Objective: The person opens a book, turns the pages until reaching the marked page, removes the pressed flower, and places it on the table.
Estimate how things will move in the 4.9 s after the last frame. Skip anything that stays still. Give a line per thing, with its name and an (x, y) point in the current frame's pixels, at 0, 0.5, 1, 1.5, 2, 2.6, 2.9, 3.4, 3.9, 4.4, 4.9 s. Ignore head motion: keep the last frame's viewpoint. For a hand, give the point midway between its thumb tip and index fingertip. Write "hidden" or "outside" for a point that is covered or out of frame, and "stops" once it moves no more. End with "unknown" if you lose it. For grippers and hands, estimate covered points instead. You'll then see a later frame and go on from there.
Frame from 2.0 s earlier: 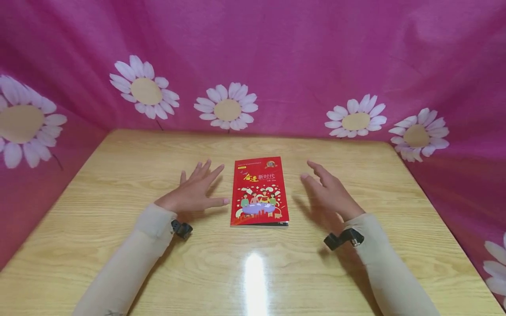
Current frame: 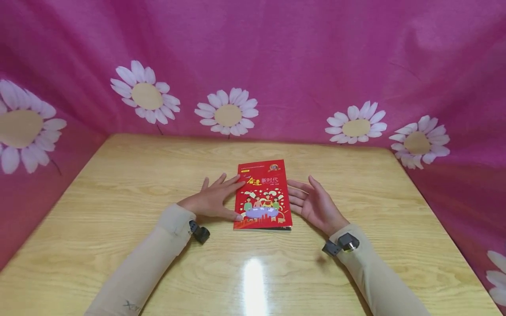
red paperback book: (263, 194) (263, 194) (263, 195) (260, 197) (240, 193) stops
right hand: (299, 177) (291, 180) (279, 179) (246, 185) (230, 197) (224, 206) (225, 207) (227, 204) (248, 189) (269, 183) (271, 184)

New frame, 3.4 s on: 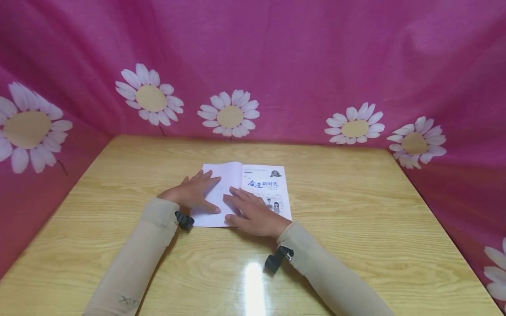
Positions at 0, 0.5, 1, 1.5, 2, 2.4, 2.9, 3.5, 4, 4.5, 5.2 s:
right hand: (229, 203) (251, 189) (270, 183) (273, 183) (273, 183) (272, 182) (277, 174) (288, 169) (285, 166) (259, 179) (236, 189)

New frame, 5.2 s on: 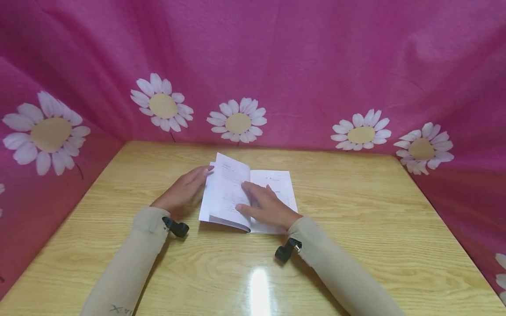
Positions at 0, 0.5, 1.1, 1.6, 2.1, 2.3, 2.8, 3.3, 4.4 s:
red paperback book: (250, 199) (249, 199) (256, 198) (258, 199) stops
left hand: (216, 169) (226, 180) (238, 198) unknown

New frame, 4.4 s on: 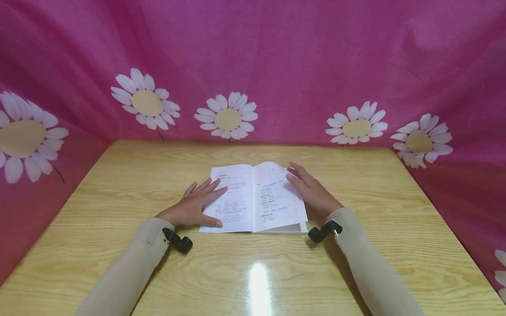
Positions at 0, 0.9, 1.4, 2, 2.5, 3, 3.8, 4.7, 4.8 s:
right hand: (290, 169) (276, 183) (255, 197) (245, 206) (240, 208) unknown

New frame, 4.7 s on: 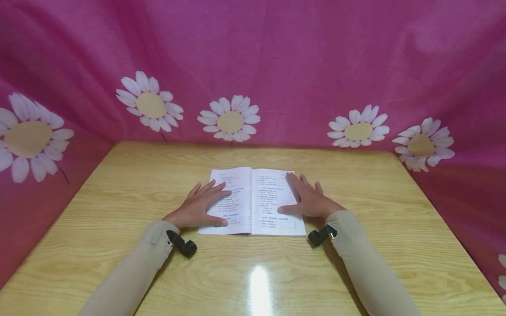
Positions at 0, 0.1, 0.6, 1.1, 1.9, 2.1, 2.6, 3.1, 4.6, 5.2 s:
right hand: (285, 189) (284, 188) (284, 189) (287, 177) (296, 174) (295, 171) (278, 187) (257, 197) (241, 217) (241, 215)

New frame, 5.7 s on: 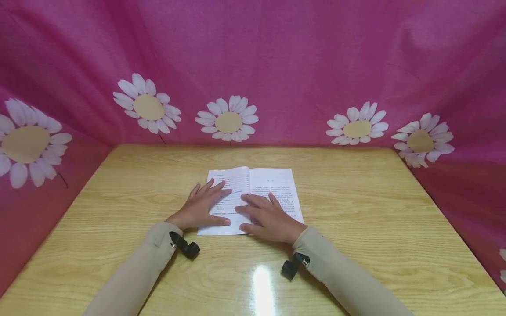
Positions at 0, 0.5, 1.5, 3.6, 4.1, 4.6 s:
right hand: (242, 215) (265, 191) (283, 185) unknown

